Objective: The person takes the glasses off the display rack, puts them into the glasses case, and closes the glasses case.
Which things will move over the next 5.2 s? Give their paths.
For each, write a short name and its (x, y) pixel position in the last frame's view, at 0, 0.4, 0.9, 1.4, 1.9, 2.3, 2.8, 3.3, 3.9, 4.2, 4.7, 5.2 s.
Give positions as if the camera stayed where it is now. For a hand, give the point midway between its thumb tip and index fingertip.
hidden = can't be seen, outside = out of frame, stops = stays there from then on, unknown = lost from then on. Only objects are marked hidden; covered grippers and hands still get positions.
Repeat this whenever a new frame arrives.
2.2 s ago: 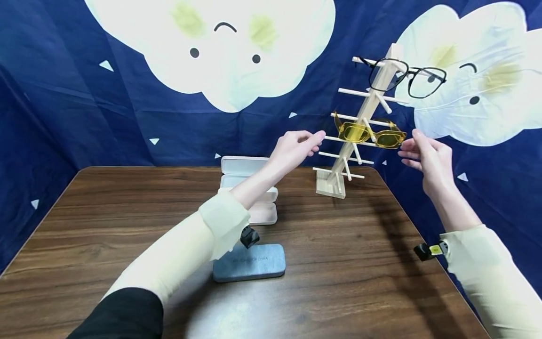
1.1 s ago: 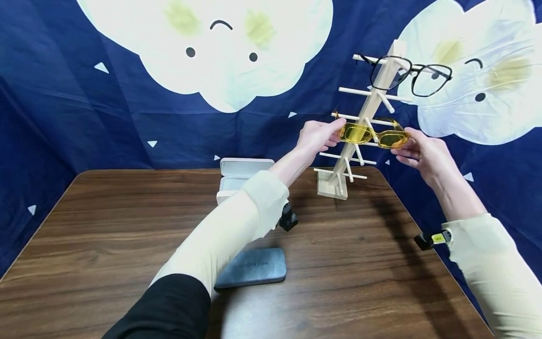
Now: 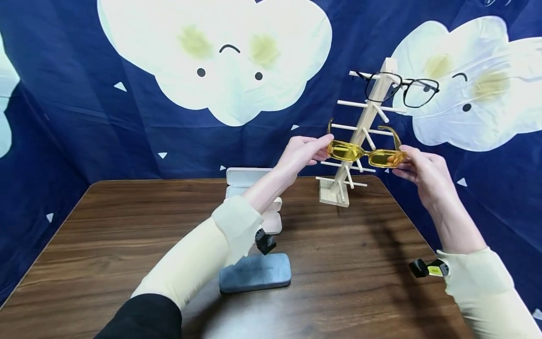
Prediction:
yellow-tinted glasses: (366, 154) (349, 163) (311, 184) (281, 199) (270, 211) (263, 218) stops
left hand: (325, 143) (307, 153) (268, 175) (239, 193) (227, 206) (223, 214) (222, 215) (222, 215) (217, 206) (217, 204) (220, 205) (221, 207)
right hand: (392, 150) (376, 158) (335, 174) (304, 187) (292, 200) (286, 208) stops

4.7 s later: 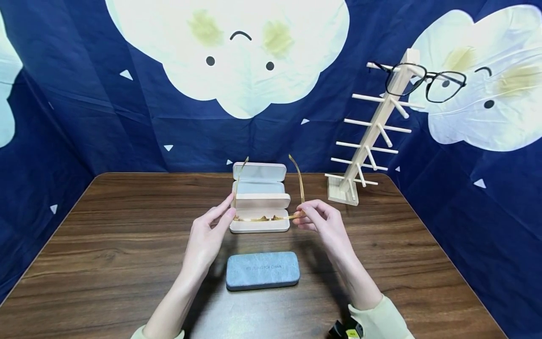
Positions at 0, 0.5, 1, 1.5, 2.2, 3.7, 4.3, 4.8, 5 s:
left hand: (227, 201) (228, 204) (237, 207) (238, 210) stops

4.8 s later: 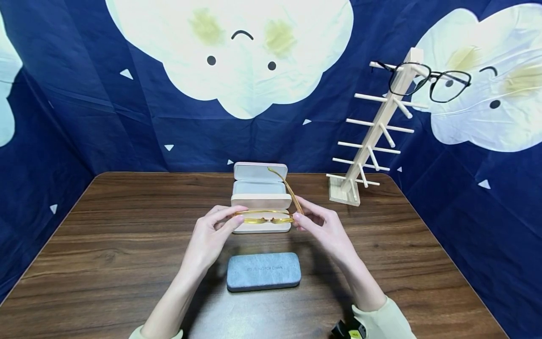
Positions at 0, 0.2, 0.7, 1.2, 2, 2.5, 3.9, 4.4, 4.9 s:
left hand: (237, 213) (238, 213) (237, 213) (236, 215) (234, 217) (231, 216) (231, 219) (228, 214) (225, 212)

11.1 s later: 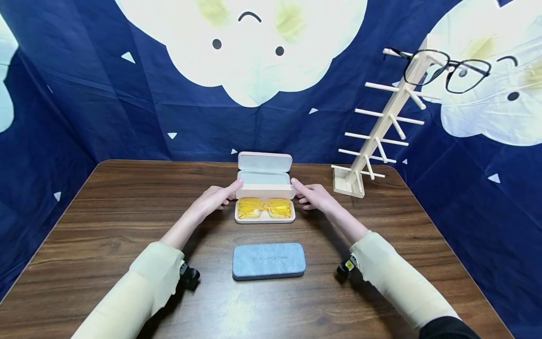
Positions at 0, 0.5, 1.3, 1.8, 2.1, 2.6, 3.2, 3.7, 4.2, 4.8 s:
left hand: (231, 191) (234, 192) (237, 193) (237, 196) (238, 196) (236, 196) (237, 198) stops
right hand: (287, 188) (283, 192) (281, 193) (281, 195) (281, 196) (281, 197) (280, 199) (280, 201) stops

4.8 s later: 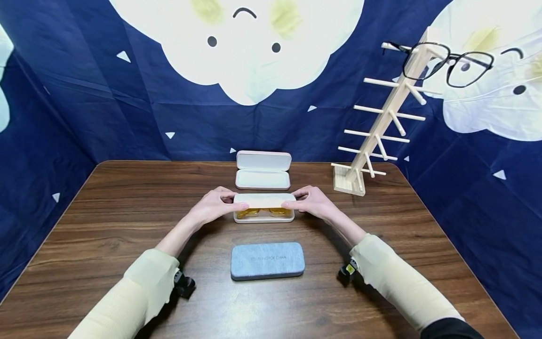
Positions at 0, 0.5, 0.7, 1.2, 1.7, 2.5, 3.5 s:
cream glasses case: (264, 207) (264, 207) (264, 207) (264, 206) (264, 209) (264, 218) (265, 226)
left hand: (234, 202) (236, 203) (236, 203) (234, 204) (235, 208) (232, 219) (232, 227)
right hand: (278, 203) (279, 204) (279, 204) (278, 206) (277, 211) (281, 220) (283, 226)

